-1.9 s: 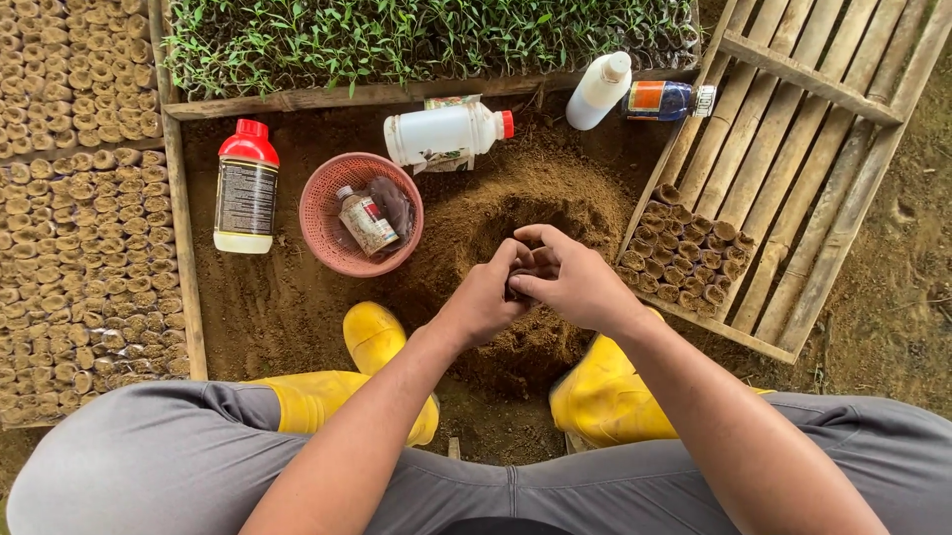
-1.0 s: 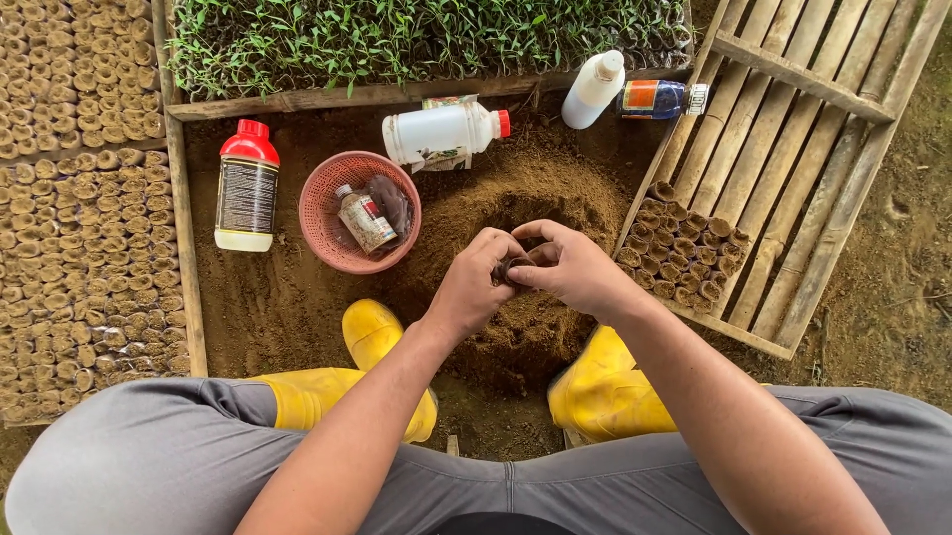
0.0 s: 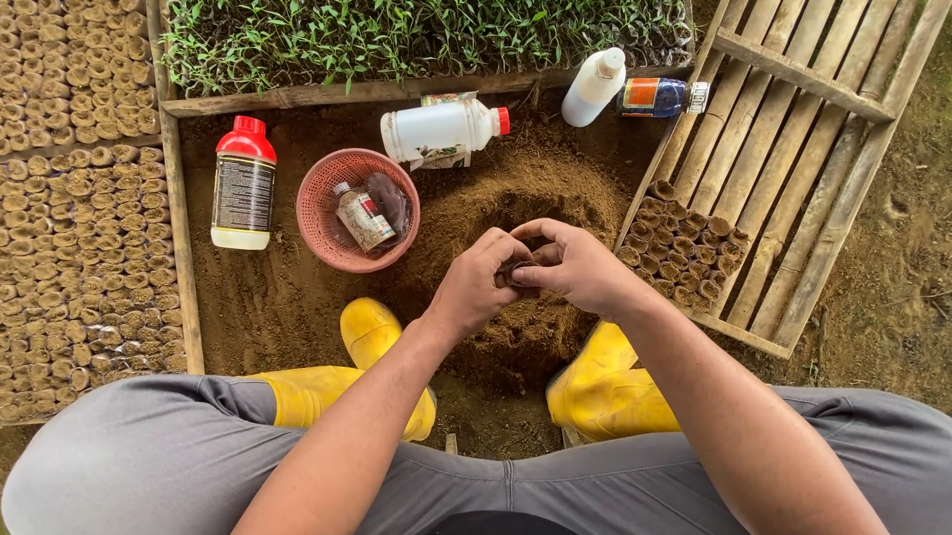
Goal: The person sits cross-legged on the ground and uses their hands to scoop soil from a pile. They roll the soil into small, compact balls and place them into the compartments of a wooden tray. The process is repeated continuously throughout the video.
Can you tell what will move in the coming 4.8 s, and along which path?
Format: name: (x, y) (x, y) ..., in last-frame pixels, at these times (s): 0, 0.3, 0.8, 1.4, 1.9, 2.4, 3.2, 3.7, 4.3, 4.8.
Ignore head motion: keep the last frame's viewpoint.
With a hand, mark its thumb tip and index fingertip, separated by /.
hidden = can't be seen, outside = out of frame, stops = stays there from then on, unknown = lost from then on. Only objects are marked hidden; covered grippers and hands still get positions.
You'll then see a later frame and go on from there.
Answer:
small soil-filled seedling bag: (515, 273) (514, 273) (500, 261) (490, 269) stops
left hand: (536, 287)/(533, 262) (535, 284)/(527, 265) (515, 270)/(514, 253) (506, 281)/(505, 256) (510, 279)/(507, 251) (503, 279)/(506, 245) (516, 290)/(517, 263) (509, 282)/(511, 270) (513, 281)/(512, 259) (514, 281)/(513, 258)
right hand: (512, 275)/(509, 234) (514, 270)/(513, 231) (518, 247)/(516, 234) (514, 348)/(515, 318) (523, 328)/(515, 327) (525, 288)/(522, 278) (505, 266)/(498, 246) (498, 285)/(493, 271) (502, 253)/(509, 266) (500, 260)/(494, 268)

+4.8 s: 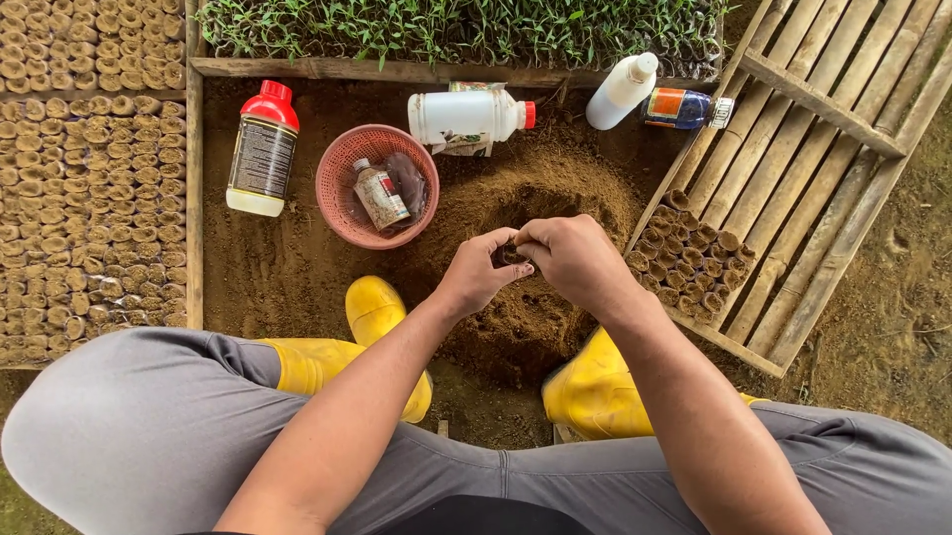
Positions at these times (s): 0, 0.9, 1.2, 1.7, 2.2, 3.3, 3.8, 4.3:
right hand: (524, 242)/(517, 250) (506, 246)/(515, 223) (507, 251)/(519, 223) (504, 250)/(512, 219) (509, 249)/(516, 213) (512, 246)/(517, 208) (513, 249)/(517, 208) (523, 243)/(525, 206)

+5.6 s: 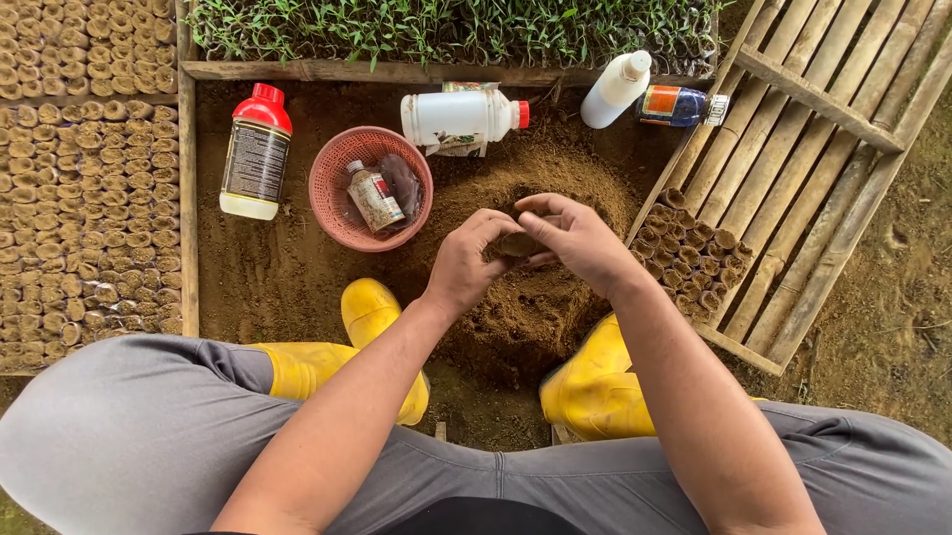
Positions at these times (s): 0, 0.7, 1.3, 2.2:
small soil-filled seedling bag: (515, 245) (565, 217) (697, 193) (695, 203)
left hand: (526, 254)/(525, 237) (579, 228)/(575, 208) (706, 207)/(712, 182) (690, 189)/(684, 194)
right hand: (520, 219)/(517, 206) (591, 219)/(576, 177) (713, 196)/(700, 160) (709, 203)/(707, 194)

